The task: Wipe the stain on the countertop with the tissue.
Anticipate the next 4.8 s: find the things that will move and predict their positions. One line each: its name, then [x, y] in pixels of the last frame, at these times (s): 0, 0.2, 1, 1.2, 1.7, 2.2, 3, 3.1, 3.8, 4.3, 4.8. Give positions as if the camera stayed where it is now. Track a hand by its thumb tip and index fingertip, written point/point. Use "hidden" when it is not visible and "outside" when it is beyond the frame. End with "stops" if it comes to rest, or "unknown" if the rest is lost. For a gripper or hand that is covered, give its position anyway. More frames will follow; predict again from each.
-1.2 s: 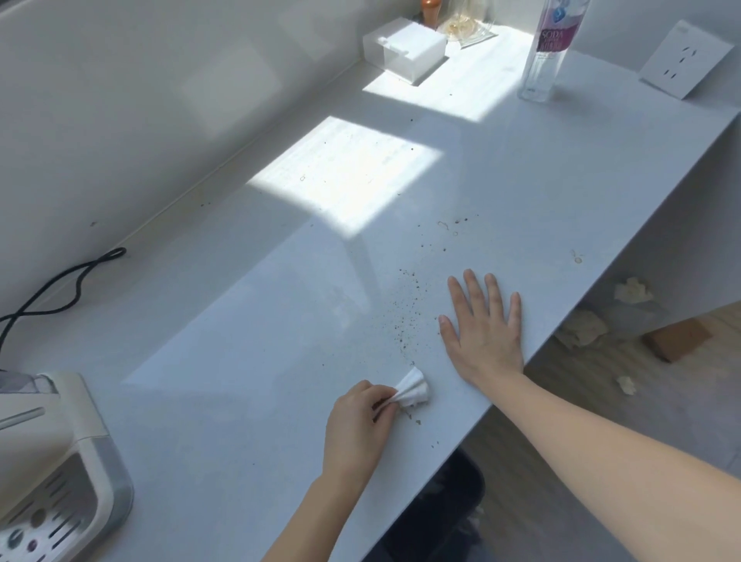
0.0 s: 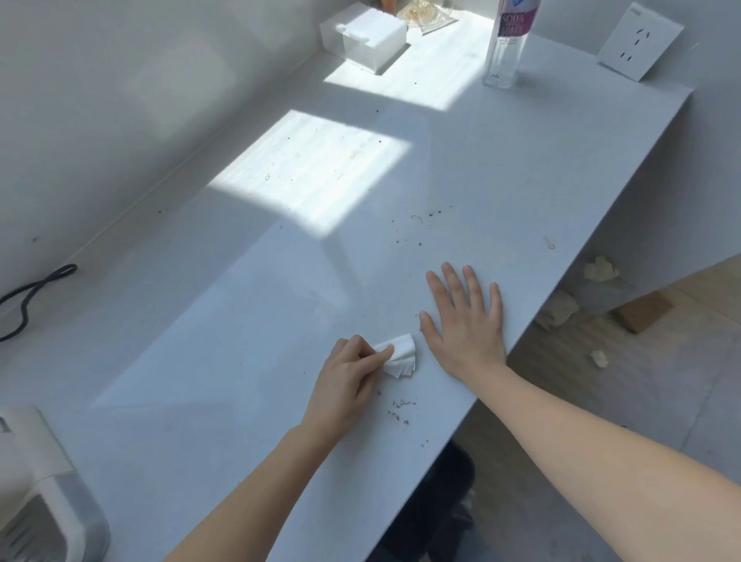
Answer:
white tissue: [398, 356] [402, 405] [288, 341] [361, 369] [441, 435] [301, 407] [408, 433] [418, 433] [427, 444] [432, 463] [385, 465]
left hand: [374, 361]/[392, 348] [377, 414]/[397, 396] [277, 356]/[279, 356] [345, 388]/[349, 385] [424, 448]/[424, 447] [291, 426]/[293, 424] [403, 451]/[403, 450] [411, 451]/[412, 449] [398, 465]/[415, 434] [453, 514]/[433, 455] [426, 493]/[422, 499]

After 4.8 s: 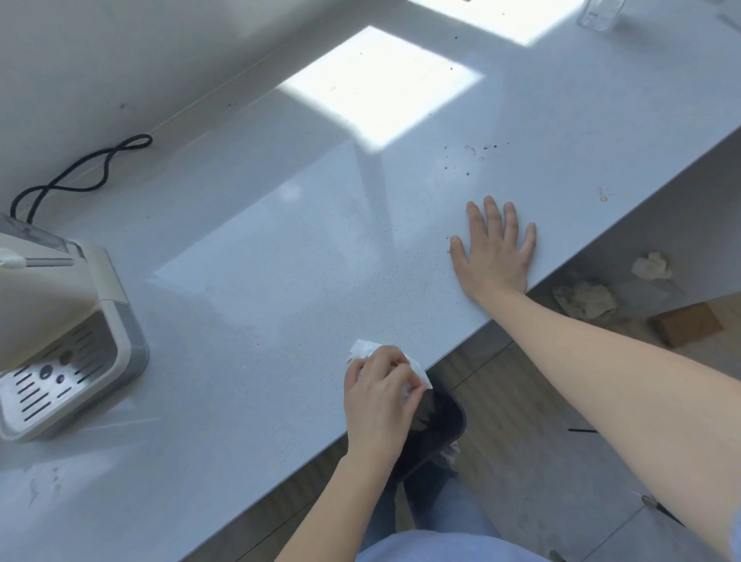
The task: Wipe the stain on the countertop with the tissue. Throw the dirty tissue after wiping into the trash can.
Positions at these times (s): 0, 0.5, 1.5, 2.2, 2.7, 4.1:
white tissue: [388, 357] [400, 382] [396, 360] [415, 395] [402, 385] [414, 429]
left hand: [419, 390]/[414, 390] [404, 390]/[405, 377] [413, 357]/[399, 347] [405, 402]/[400, 404] [412, 394]/[425, 398] [403, 437]/[376, 427]
right hand: [459, 237]/[479, 203] [457, 238]/[477, 205] [411, 340]/[409, 325] [419, 379]/[421, 385] [414, 371]/[428, 383] [424, 432]/[419, 431]

